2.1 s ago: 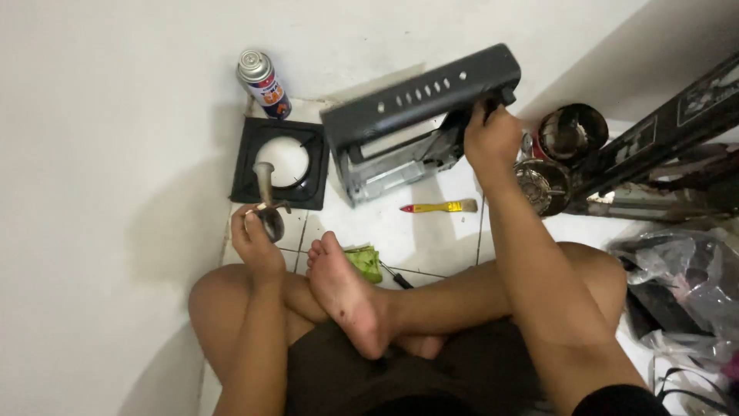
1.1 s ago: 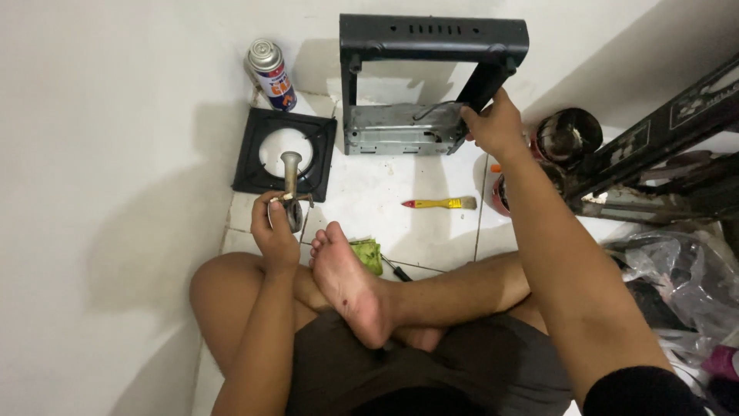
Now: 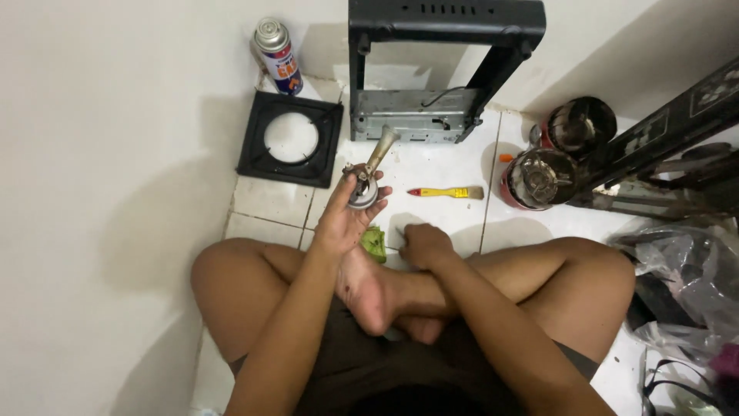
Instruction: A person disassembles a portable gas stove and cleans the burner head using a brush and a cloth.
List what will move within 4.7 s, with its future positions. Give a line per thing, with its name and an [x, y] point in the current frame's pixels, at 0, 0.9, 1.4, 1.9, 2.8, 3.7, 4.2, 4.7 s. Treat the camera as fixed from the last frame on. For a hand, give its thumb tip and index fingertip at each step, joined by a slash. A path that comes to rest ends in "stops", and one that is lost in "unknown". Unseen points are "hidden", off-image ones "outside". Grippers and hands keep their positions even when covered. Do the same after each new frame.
metal burner head with tube: [367, 178] [369, 169] [362, 171] [361, 173] [379, 183] [382, 185] [380, 188] [386, 188]
yellow brush with red tip: [446, 192] [446, 192] [446, 192] [446, 192] [427, 207] [429, 200] [422, 208] [430, 207]
green cloth: [373, 243] [373, 243] [387, 218] [399, 225] stops
black-handled screwdriver: [402, 235] [398, 203] [424, 205] stops
left hand: [348, 176]/[361, 167] [363, 176]/[365, 163] [346, 172]/[357, 161] [328, 169]/[354, 162] [358, 180]/[364, 171] [364, 183]/[369, 172] [360, 184]/[365, 178] [373, 185]/[382, 182]
right hand: [404, 250]/[411, 244] [390, 236]/[385, 218] [393, 230]/[396, 213] [449, 205]/[459, 175] [399, 207]/[415, 202] [412, 195]/[419, 193] [402, 202]/[405, 198] [409, 194]/[413, 204]

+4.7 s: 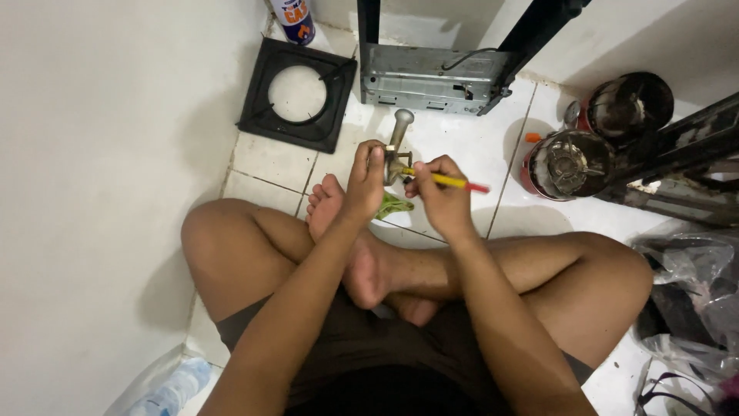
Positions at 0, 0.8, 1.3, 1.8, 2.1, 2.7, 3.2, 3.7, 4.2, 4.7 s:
metal burner head with tube: [393, 155] [384, 150] [389, 152] [401, 161] [406, 163] [407, 160] [406, 141] [406, 114] [395, 129] [368, 150]
yellow brush with red tip: [439, 179] [420, 191] [449, 176] [467, 165] [466, 167] [460, 168] [425, 174] [429, 186] [438, 214] [516, 224]
left hand: [378, 150]/[389, 147] [370, 150]/[380, 140] [393, 159]/[392, 145] [419, 179]/[400, 144] [422, 183]/[407, 147] [422, 180]/[411, 141] [422, 158]/[412, 130] [418, 130]/[408, 121] [406, 141]/[399, 125] [361, 162]/[369, 149]
right hand: [417, 163]/[420, 174] [392, 179]/[401, 175] [427, 169]/[426, 162] [448, 161]/[451, 156] [443, 163]/[444, 159] [436, 163]/[436, 159] [427, 174]/[424, 177] [423, 195]/[432, 190] [436, 218]/[447, 209] [497, 241]/[523, 223]

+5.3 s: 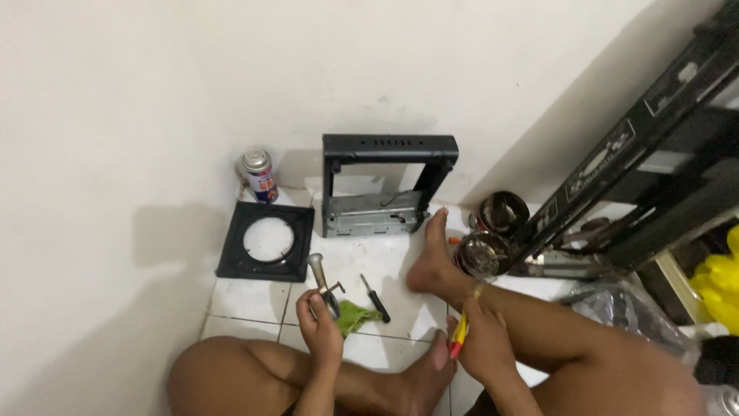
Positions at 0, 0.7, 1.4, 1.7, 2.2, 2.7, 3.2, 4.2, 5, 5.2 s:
metal burner head with tube: [324, 291] [340, 296] [326, 286] [316, 284] [308, 265] [316, 235] [322, 243] [305, 241] stops
yellow brush with red tip: [464, 324] [411, 346] [408, 328] [423, 323] [465, 251] [358, 235] [353, 238] [345, 241] [341, 244] [339, 250]
left hand: [316, 300]/[322, 291] [329, 301]/[337, 295] [321, 296]/[319, 275] [314, 290]/[314, 273] [296, 266]/[303, 251] [313, 250]/[312, 230] [316, 248]/[319, 232] [303, 250]/[297, 233] stops
right hand: [451, 324]/[461, 316] [405, 352]/[400, 333] [401, 332]/[401, 324] [422, 331]/[415, 320] [457, 268]/[446, 256] [361, 247]/[345, 240] [353, 252]/[343, 243] [338, 244]/[331, 252] [333, 251]/[326, 248] [334, 256]/[328, 252]

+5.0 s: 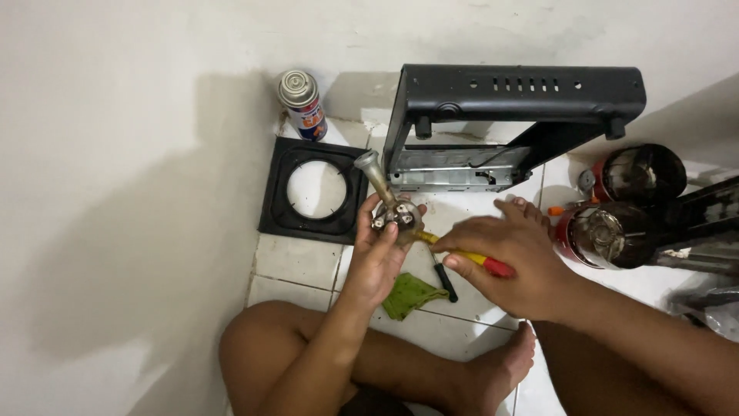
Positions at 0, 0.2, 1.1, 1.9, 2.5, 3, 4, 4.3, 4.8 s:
metal burner head with tube: [393, 208] [387, 206] [398, 213] [405, 224] [423, 246] [431, 243] [413, 232] stops
yellow brush with red tip: [460, 251] [454, 255] [489, 226] [508, 231] [477, 271] [490, 260] [486, 271] stops
left hand: [391, 223]/[378, 192] [385, 220]/[373, 192] [434, 242]/[389, 201] [432, 251]/[392, 211] [450, 279]/[410, 233] [445, 277]/[417, 229] [433, 265]/[402, 222] [437, 266]/[404, 222] [441, 262]/[400, 224]
right hand: [448, 261]/[434, 251] [446, 266]/[435, 253] [487, 236]/[469, 214] [497, 237]/[480, 233] [457, 269]/[448, 258] [466, 257]/[457, 250] [458, 283]/[435, 223] stops

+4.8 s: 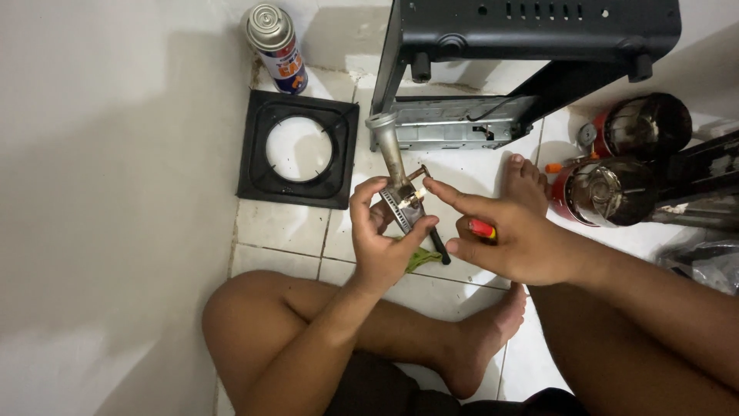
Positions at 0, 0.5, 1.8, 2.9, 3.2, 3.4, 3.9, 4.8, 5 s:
yellow brush with red tip: [484, 231] [499, 227] [475, 227] [459, 204] [480, 180] [482, 185] [464, 219] stops
left hand: [432, 223]/[386, 184] [430, 220]/[382, 183] [444, 231]/[393, 202] [443, 223]/[398, 201] [435, 208]/[387, 188] [431, 204]/[389, 184] [428, 209]/[396, 195] [424, 212]/[397, 202] [421, 212]/[398, 202]
right hand: [456, 247]/[428, 183] [460, 229]/[430, 184] [467, 211]/[451, 222] [458, 209]/[449, 207] [477, 190]/[464, 161] [472, 196]/[465, 171] [437, 222]/[443, 213] [437, 231]/[431, 217] [438, 232]/[430, 218]

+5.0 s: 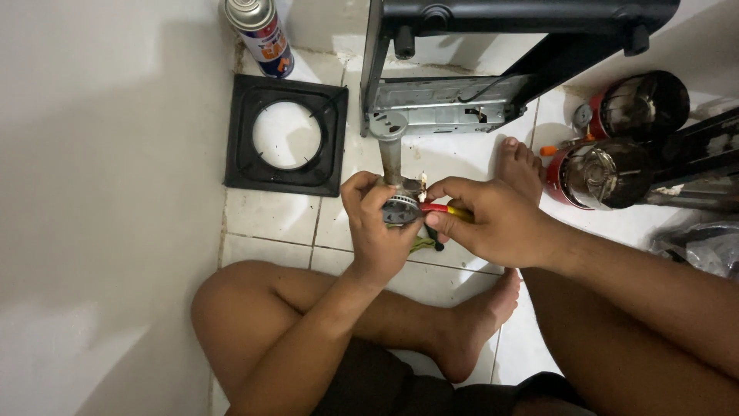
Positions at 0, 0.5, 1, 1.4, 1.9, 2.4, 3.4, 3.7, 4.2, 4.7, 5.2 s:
metal burner head with tube: [397, 192] [397, 191] [386, 180] [386, 181] [390, 179] [400, 186] [421, 194] [421, 200] [403, 199] [404, 201] [392, 172]
yellow brush with red tip: [456, 211] [456, 209] [460, 209] [460, 210] [468, 205] [465, 212] [468, 210] [469, 212] [492, 186] [493, 188] [500, 169]
left hand: [417, 203]/[393, 192] [419, 204]/[393, 192] [427, 203]/[379, 174] [423, 201]/[377, 170] [416, 203]/[379, 170] [418, 215]/[388, 175] [376, 202]/[419, 172] [378, 203]/[420, 171] [348, 179]/[405, 172] [347, 178]/[397, 189] [354, 171]/[373, 168]
right hand: [433, 222]/[425, 209] [435, 219]/[425, 206] [439, 215]/[416, 197] [439, 220]/[415, 201] [451, 218]/[441, 207] [455, 221]/[452, 217] [460, 226]/[458, 216] [461, 219]/[450, 204] [474, 192]/[468, 192] [475, 200]/[455, 187] [476, 164]/[458, 150]

